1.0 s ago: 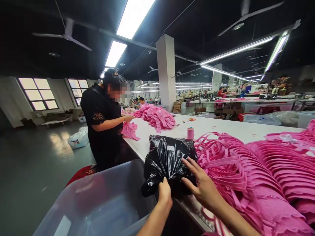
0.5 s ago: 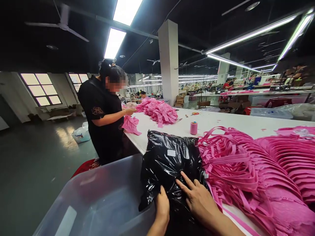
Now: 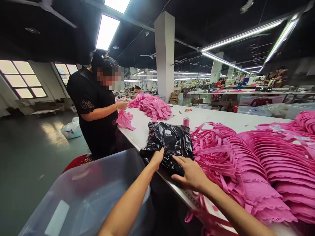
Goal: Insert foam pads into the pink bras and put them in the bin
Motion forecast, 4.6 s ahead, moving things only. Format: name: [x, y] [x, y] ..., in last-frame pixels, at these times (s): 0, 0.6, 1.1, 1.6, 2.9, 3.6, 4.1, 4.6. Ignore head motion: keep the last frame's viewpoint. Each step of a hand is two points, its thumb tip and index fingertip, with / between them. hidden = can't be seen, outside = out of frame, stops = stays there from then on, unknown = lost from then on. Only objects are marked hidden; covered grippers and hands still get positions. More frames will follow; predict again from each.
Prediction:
black plastic bag with white label: [168, 146] [166, 149] [167, 147] [172, 149] [184, 154] stops
left hand: [164, 145]/[168, 150] [170, 176]/[174, 175] [178, 144]/[177, 142] [166, 170]/[166, 167] unknown
right hand: [176, 169]/[173, 157] [182, 166]/[179, 166] [189, 150]/[185, 149] [225, 191]/[215, 180] unknown

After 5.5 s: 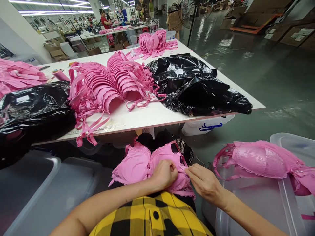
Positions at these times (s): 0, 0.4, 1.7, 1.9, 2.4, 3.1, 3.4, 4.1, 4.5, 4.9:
pink foam pad: [180, 169] [180, 170] [184, 174] [183, 177] [181, 167] [178, 163] [177, 164] [170, 157] [168, 155] [167, 158]
left hand: [173, 170]/[175, 173] [175, 171]/[176, 173] [181, 172]/[186, 171] [180, 170]/[182, 175] [175, 166]/[174, 169] [172, 161]/[173, 164] [173, 162]/[174, 166] [169, 154]/[165, 155] [168, 149]/[169, 151] [167, 166]/[175, 158]
right hand: [190, 175]/[182, 176] [189, 177]/[182, 176] [185, 170]/[182, 172] [183, 178]/[179, 172] [192, 171]/[183, 167] [187, 165]/[178, 161] [185, 167]/[176, 162] [175, 164]/[173, 166] [170, 163]/[168, 166] [172, 164]/[168, 167]

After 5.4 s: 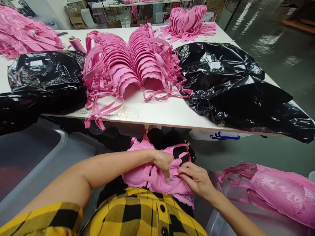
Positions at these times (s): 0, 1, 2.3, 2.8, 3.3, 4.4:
pink bra: [154, 172] [155, 169] [156, 166] [155, 165] [155, 164] [157, 166]
left hand: [169, 185]/[169, 174] [181, 168]/[174, 171] [179, 179]/[180, 185] [178, 179]/[182, 183] [176, 175]/[185, 175] [185, 184]/[188, 188]
right hand: [180, 172]/[176, 174] [176, 177]/[174, 182] [183, 185]/[180, 184] [185, 181]/[182, 179] [184, 176]/[179, 176] [184, 189]/[183, 184]

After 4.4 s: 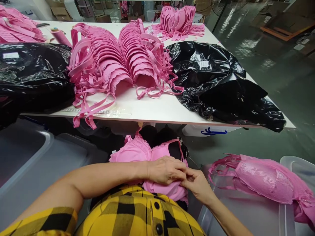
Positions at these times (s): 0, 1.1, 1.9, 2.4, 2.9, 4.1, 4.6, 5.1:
pink bra: [152, 163] [155, 169] [160, 159] [161, 157] [160, 159] [155, 160] [154, 157] [151, 157]
left hand: [179, 178]/[181, 182] [164, 164]/[172, 159] [173, 184]/[173, 182] [167, 166]/[166, 169] [166, 158]/[157, 166] [172, 167]/[173, 149] [171, 161]/[172, 153] unknown
right hand: [177, 183]/[176, 179] [182, 196]/[181, 194] [180, 175]/[171, 171] [180, 169]/[178, 166] [178, 171]/[175, 168] [173, 168]/[169, 161] [172, 170]/[173, 170] [175, 175]/[169, 174]

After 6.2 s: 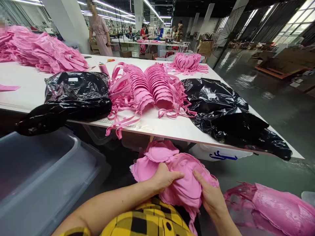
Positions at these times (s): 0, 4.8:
black plastic bag with white label: [226, 115] [213, 103]
right hand: [193, 170]/[192, 166] [214, 90]/[212, 95]

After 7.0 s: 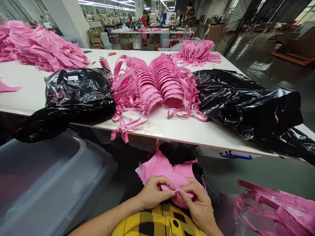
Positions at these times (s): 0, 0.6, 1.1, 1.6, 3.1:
pink foam pad: [176, 185] [172, 186] [169, 188] [162, 194] [151, 166]
left hand: [176, 193]/[176, 192] [170, 187]/[167, 186] [163, 192]/[163, 191] [163, 196]/[164, 189] [144, 171]/[144, 174]
right hand: [179, 191]/[179, 195] [173, 188]/[168, 180] [167, 191]/[164, 179] [163, 194]/[161, 193] [156, 170]/[154, 172]

